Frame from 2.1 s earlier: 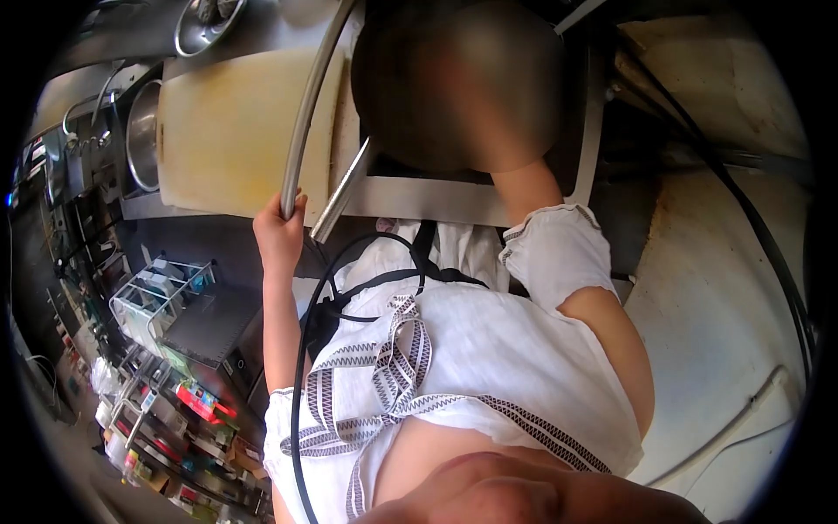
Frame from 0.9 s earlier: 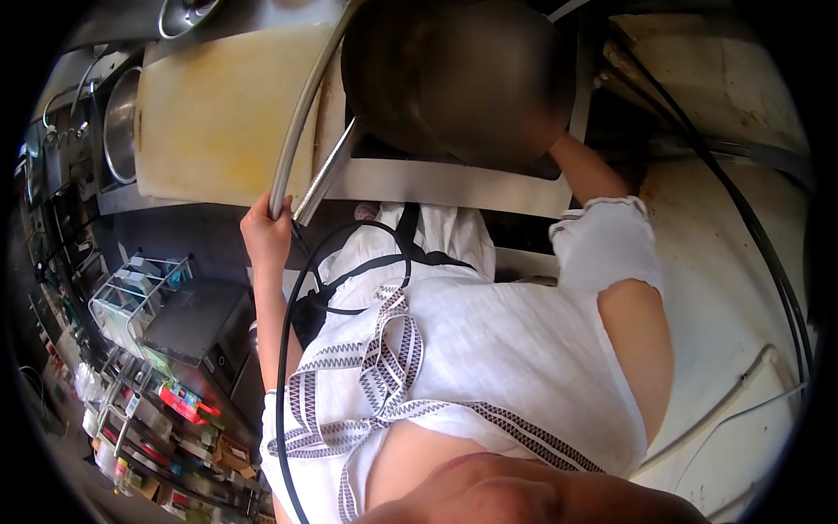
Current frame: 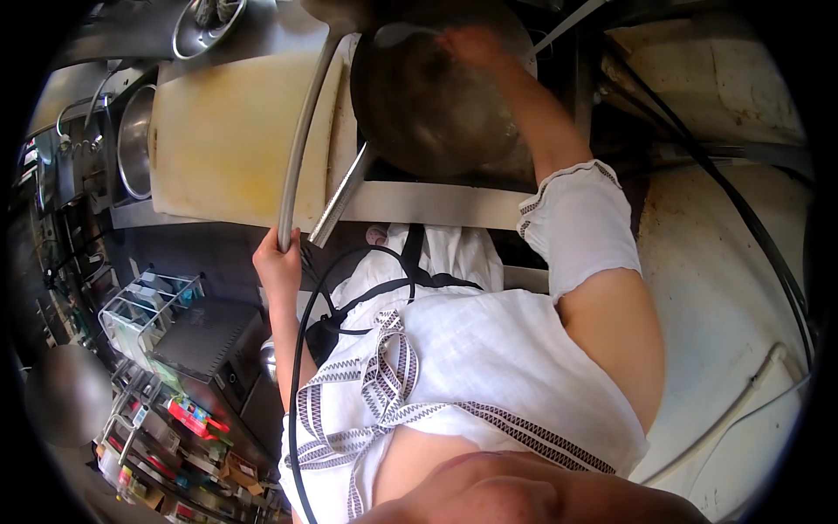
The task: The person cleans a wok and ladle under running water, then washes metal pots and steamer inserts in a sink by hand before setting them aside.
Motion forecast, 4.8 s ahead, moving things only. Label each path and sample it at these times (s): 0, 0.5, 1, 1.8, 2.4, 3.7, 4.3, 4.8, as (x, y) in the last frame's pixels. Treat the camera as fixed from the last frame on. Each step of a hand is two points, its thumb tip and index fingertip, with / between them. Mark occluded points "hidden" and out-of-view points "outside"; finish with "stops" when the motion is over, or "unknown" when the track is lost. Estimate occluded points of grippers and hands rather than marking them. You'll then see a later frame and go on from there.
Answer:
long-handled steel ladle: (308, 107) (316, 105) (335, 103) (376, 122) (377, 124) (355, 155) (383, 172) (406, 127)
grey long-handled scrub brush: (409, 31) (419, 15) (466, 57) (494, 80) (517, 101) (321, 11) (189, 58) (189, 58)
left hand: (294, 230)/(287, 232) (298, 224)/(291, 230) (307, 220)/(302, 222) (322, 226)/(318, 218) (322, 229)/(316, 221) (317, 233)/(312, 225) (337, 216)/(331, 211) (363, 138)/(363, 139)
right hand: (444, 45)/(449, 39) (433, 49)/(441, 44) (484, 77)/(491, 81) (541, 82)/(543, 85) (531, 116)/(533, 123) (357, 60)/(344, 31) (388, 43)/(384, 49) (510, 50)/(498, 52)

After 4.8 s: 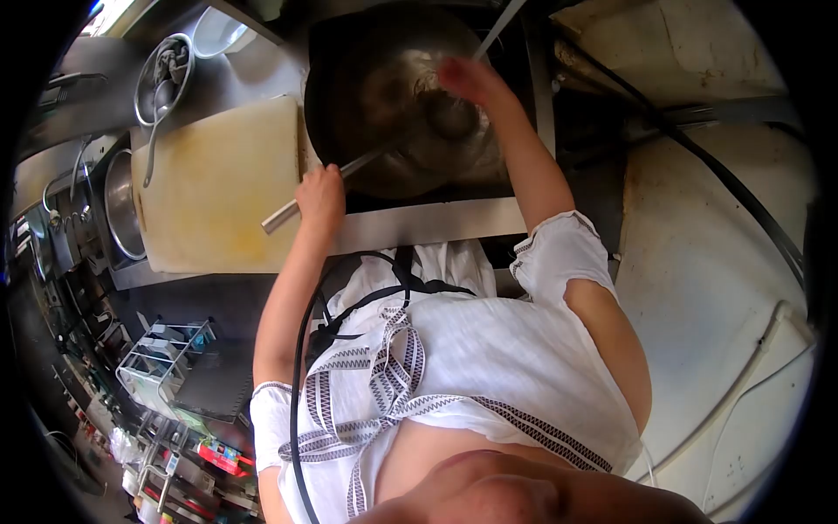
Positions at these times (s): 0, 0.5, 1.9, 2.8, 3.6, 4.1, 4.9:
long-handled steel ladle: (369, 157) (396, 158) (498, 207) (476, 146) (388, 162) (351, 182) (354, 177)
left hand: (330, 177)/(331, 177) (370, 193)/(360, 201) (346, 135)/(351, 142) (411, 97)/(412, 108) (404, 171)/(404, 178) (333, 218)/(329, 205) (340, 231)/(332, 236)
right hand: (459, 57)/(447, 61) (394, 149)/(391, 170) (494, 208)/(493, 213) (509, 209)/(514, 194) (468, 49)/(463, 60) outside (487, 18)/(495, 26)

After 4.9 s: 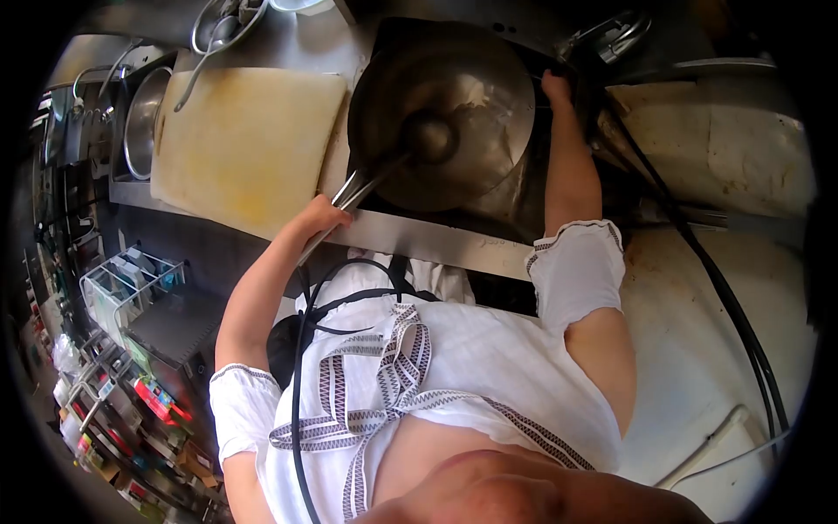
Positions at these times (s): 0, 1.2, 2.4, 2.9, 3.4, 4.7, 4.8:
large metal wok: (441, 118) (352, 167) (101, 301) (113, 257) (80, 243) (67, 280) (67, 285)
long-handled steel ladle: (377, 176) (251, 272) (124, 330) (117, 273) (83, 255) (66, 281) (66, 285)
left hand: (347, 222)/(338, 223) (265, 272)/(254, 255) (143, 344)/(144, 346) (124, 265)/(128, 266) (90, 248)/(91, 250) (70, 276)/(70, 275) (70, 280)/(70, 280)
right hand: (548, 69)/(553, 79) (721, 177)/(694, 151) (78, 272)/(80, 267) (108, 244)/(113, 245) (84, 237)/(89, 237) (70, 272)/(74, 270) (70, 278)/(74, 277)

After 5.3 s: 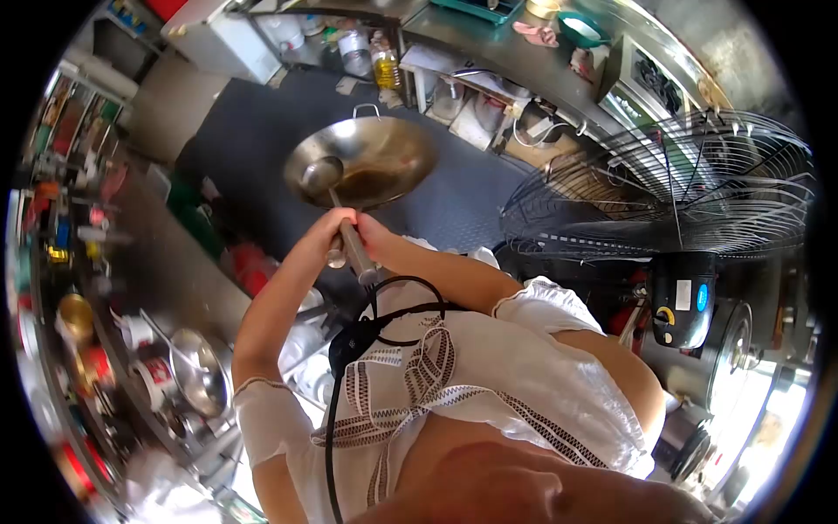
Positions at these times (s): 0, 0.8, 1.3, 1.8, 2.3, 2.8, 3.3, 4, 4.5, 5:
large metal wok: (360, 162) outside outside (671, 20) (665, 39) (622, 11) (622, 11) (622, 11) (622, 11) hidden
long-handled steel ladle: (340, 216) outside outside outside outside outside outside outside outside hidden
left hand: (354, 218)/(357, 226) (403, 8)/(394, 16) (597, 15)/(593, 20) (665, 40)/(661, 50) (594, 6)/(591, 14) (422, 12)/(421, 17) (383, 24)/(393, 28) (321, 40)/(322, 42) (291, 56)/(299, 61) (441, 44)/(446, 48)
right hand: (345, 212)/(347, 224) (416, 5)/(395, 10) (598, 20)/(591, 18) (662, 58)/(652, 52) (678, 78)/(667, 61) (638, 65)/(625, 54) (432, 21)/(434, 26) (379, 34)/(379, 40) (436, 5)/(436, 9) (438, 134)/(439, 138)

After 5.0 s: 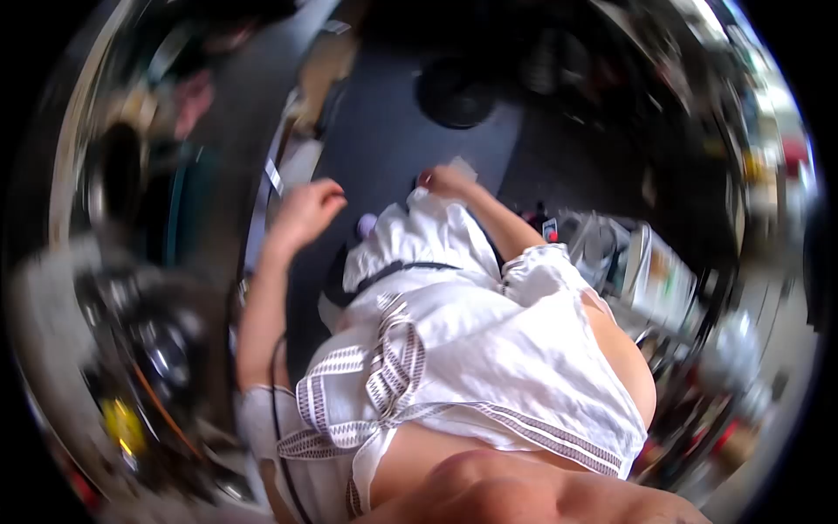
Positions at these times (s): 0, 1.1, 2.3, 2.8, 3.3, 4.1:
left hand: (341, 201)/(339, 193) (592, 159)/(587, 159) (690, 165)/(687, 159) (709, 213)/(708, 211) (720, 249)/(719, 248) (738, 243)/(735, 244)
right hand: (424, 187)/(423, 185) (622, 193)/(619, 193) (702, 227)/(698, 229) (702, 267)/(699, 266) (715, 291)/(714, 289) (731, 256)/(729, 254)

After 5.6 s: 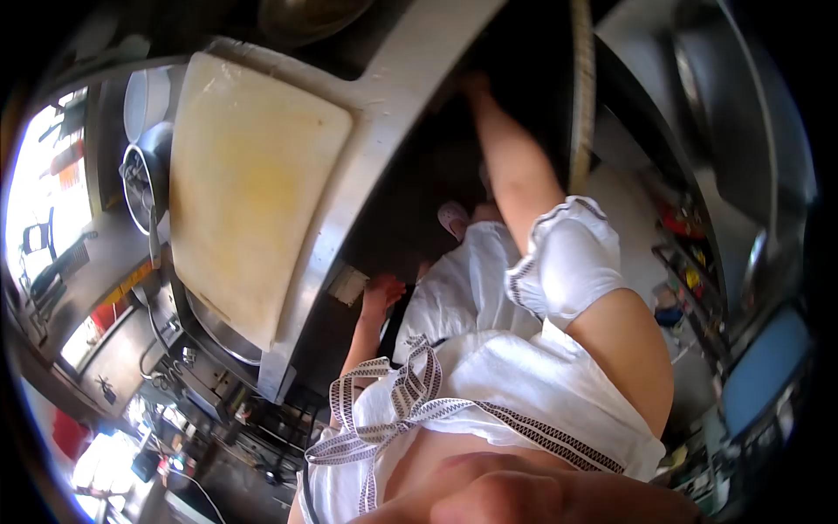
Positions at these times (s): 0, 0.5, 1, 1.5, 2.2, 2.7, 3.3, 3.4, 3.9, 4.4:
steel steamer pot with lid: hidden hidden hidden hidden (503, 94) (443, 225) (500, 350) (507, 340) (187, 149) (218, 125)
metal cabinet door: (581, 98) (581, 98) (581, 98) (581, 98) (581, 98) (581, 98) (581, 98) (581, 98) (581, 98) (582, 43)
left hand: (387, 277)/(394, 277) (387, 281)/(390, 280) (396, 282)/(399, 280) (398, 284)/(402, 283) (389, 317)/(395, 317) (377, 322)/(382, 319) (356, 374)/(360, 352) (340, 389)/(324, 345) (98, 214)/(109, 210) (146, 179)/(150, 197)
right hand: (450, 83)/(455, 80) (474, 75)/(483, 74) (479, 80)/(489, 79) (476, 100)/(488, 100) (473, 90)/(493, 85) (493, 207)/(503, 207) (668, 307)/(672, 285) (697, 284)/(700, 261) outside (586, 131)/(595, 147)

